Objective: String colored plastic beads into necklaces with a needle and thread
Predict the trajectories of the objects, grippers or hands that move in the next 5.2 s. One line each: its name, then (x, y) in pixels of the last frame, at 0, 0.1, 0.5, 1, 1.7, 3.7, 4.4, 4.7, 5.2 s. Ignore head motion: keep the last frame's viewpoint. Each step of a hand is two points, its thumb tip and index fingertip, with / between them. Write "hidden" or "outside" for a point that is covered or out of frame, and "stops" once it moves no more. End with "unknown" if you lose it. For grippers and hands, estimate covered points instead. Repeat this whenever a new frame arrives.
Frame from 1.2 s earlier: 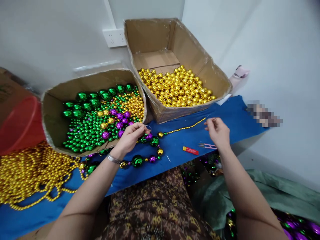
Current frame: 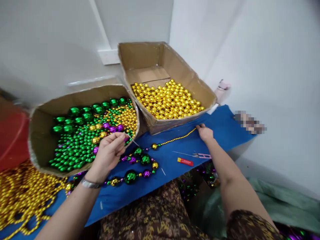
green, purple and gold bead necklace: (131, 165) (130, 166) (128, 167) (130, 166) (121, 176) (73, 183) (99, 201) (100, 193) (107, 184)
left hand: (124, 136)/(126, 138) (122, 135)/(124, 138) (122, 138)/(122, 140) (123, 142)/(122, 145) (130, 151)/(132, 153) (105, 74)/(94, 90) (145, 160)/(144, 160) unknown
right hand: (199, 128)/(196, 127) (198, 127)/(196, 127) (194, 124)/(192, 123) (192, 126)/(193, 124) (138, 144)/(140, 146) unknown

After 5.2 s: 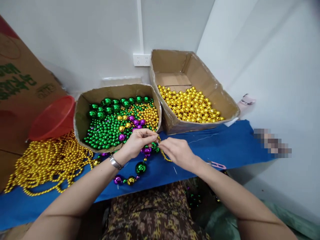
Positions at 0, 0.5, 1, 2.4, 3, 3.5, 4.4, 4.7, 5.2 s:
green, purple and gold bead necklace: (139, 162) (140, 163) (142, 166) (144, 164) (146, 164) (146, 161) (137, 132) (145, 158) (152, 160)
left hand: (159, 137)/(159, 138) (158, 141)/(163, 140) (158, 140)/(158, 139) (145, 135)/(146, 140) (142, 135)/(142, 141) (153, 122)/(153, 127) (109, 19)/(116, 53) (143, 98)/(137, 109) (160, 121)/(156, 128)
right hand: (161, 145)/(160, 148) (157, 143)/(153, 148) (159, 152)/(159, 153) (161, 136)/(161, 141) (170, 127)/(171, 133) (164, 131)/(162, 131) (154, 53)/(173, 71) (150, 113)/(167, 114) (159, 132)/(168, 128)

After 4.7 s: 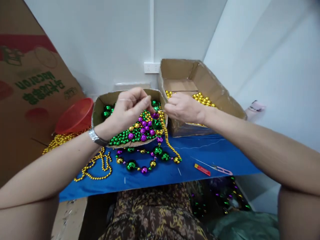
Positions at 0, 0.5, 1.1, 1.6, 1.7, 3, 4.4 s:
green, purple and gold bead necklace: (154, 148) (159, 153) (157, 153) (154, 154) (154, 154) (149, 154) (149, 153)
left hand: (156, 98)/(150, 107) (168, 119)/(164, 125) (164, 118)/(159, 124) (160, 134)/(156, 137) (161, 134)/(156, 137) (145, 141)/(145, 146) (145, 142)/(149, 142)
right hand: (159, 111)/(174, 114) (166, 130)/(174, 127) (167, 133)/(166, 125) (159, 137)/(151, 132) (160, 138)/(153, 132) (156, 132)/(157, 135) (152, 139)/(152, 143)

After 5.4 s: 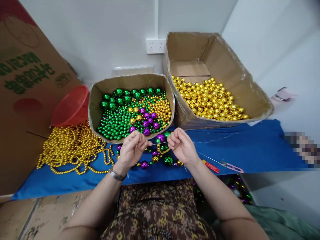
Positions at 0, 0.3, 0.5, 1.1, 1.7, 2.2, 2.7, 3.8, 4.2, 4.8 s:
green, purple and gold bead necklace: (156, 153) (156, 154) (156, 153) (158, 152) (156, 154) (155, 154) (156, 155) (158, 157) (162, 156) (176, 152)
left hand: (141, 134)/(138, 142) (140, 135)/(145, 142) (146, 133)/(154, 136) (151, 135)/(153, 138) (153, 134)/(154, 137) (151, 136)/(153, 138) (149, 135)/(149, 139) (159, 140)/(160, 142) (171, 143)/(173, 139) (180, 147)/(183, 142)
right hand: (176, 131)/(177, 138) (173, 138)/(172, 144) (172, 138)/(169, 141) (161, 135)/(157, 133) (154, 144)/(155, 144) (153, 142)/(152, 137) (158, 139)/(161, 142) (160, 144)/(158, 145) (174, 129)/(172, 136) (205, 129)/(200, 128)

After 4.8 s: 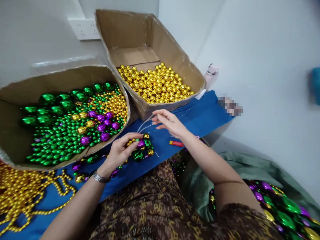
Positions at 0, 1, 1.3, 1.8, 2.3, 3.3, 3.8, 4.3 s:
green, purple and gold bead necklace: (136, 149) (132, 154) (134, 157) (132, 158) (131, 157) (132, 156) (132, 158) (132, 158)
red lighter: (177, 143) (177, 143) hidden hidden hidden (161, 138) (138, 136) (135, 136)
pink thread snips: (197, 137) (169, 131) (141, 138) (138, 140) (154, 129) (177, 133) stops
left hand: (139, 143)/(141, 136) (132, 140)/(132, 129) (133, 144)/(135, 131) (132, 145)/(133, 130) (130, 143)/(130, 128) (130, 141)/(131, 127) (130, 144)/(132, 129) (131, 144)/(131, 128)
right hand: (158, 116)/(155, 116) (171, 130)/(166, 129) (143, 138)/(141, 140) (140, 139)/(137, 141) (154, 130)/(150, 128) (160, 141)/(158, 137) (136, 136)/(137, 138) (134, 132)/(136, 139)

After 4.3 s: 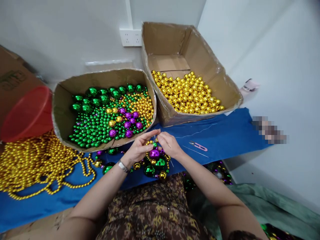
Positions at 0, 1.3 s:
left hand: (155, 147)/(157, 131) (155, 139)/(161, 132)
right hand: (158, 136)/(158, 143) (160, 143)/(159, 141)

